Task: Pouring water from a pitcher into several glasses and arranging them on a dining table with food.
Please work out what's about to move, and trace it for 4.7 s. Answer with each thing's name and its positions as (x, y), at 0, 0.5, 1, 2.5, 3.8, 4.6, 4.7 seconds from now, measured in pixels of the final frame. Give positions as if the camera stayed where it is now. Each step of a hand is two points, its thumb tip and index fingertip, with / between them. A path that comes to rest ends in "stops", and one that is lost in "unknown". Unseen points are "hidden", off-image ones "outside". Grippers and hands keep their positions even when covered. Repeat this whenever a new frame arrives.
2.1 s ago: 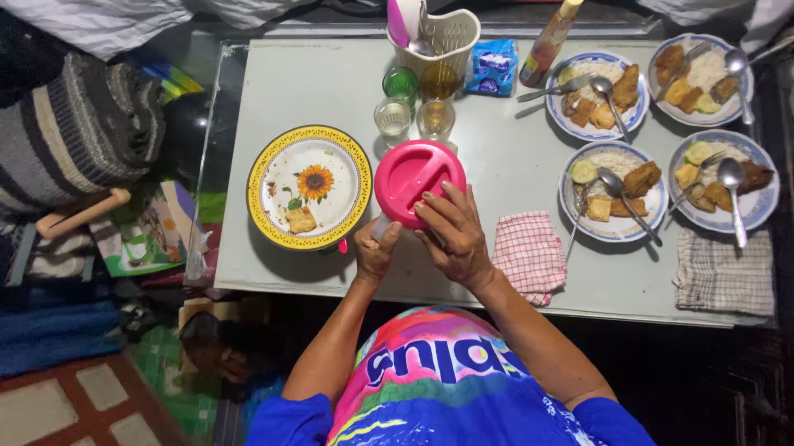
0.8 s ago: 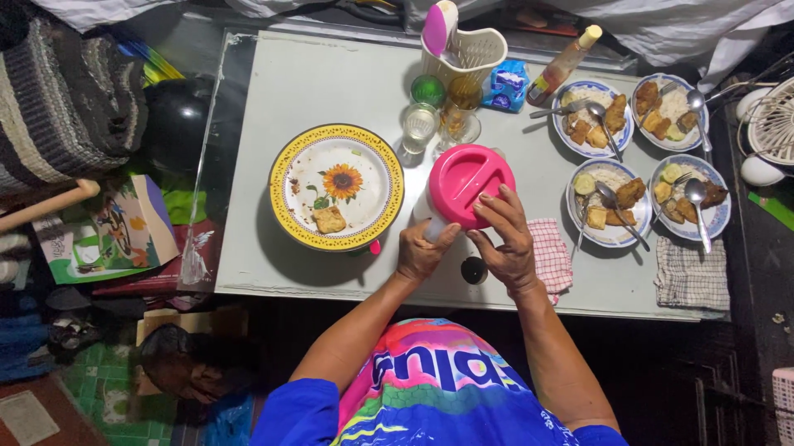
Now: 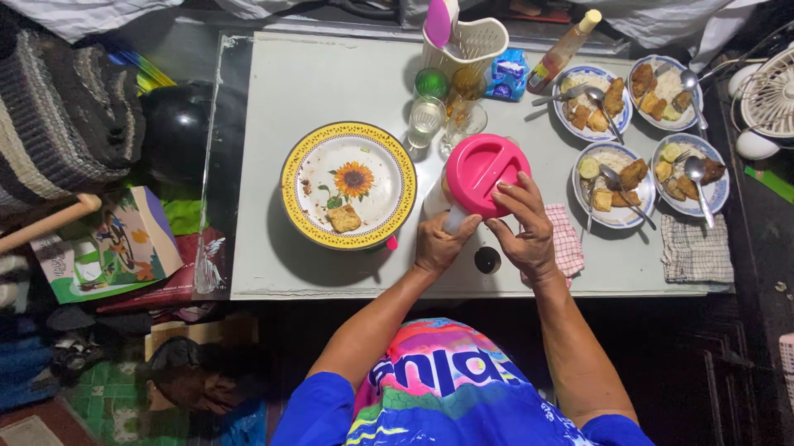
translucent pitcher with pink lid: (479, 181) (463, 175) (444, 172) (498, 60) (475, 62) stops
left hand: (477, 218)/(462, 226) (447, 215)/(439, 205) (428, 221)/(407, 222) (479, 44)/(455, 41) (474, 46)/(443, 46) stops
right hand: (486, 224)/(493, 198) (472, 220)/(479, 191) (470, 213)/(479, 182) (504, 103)/(534, 58) (471, 104)/(502, 60) (471, 102)/(498, 67) (471, 102)/(498, 68)

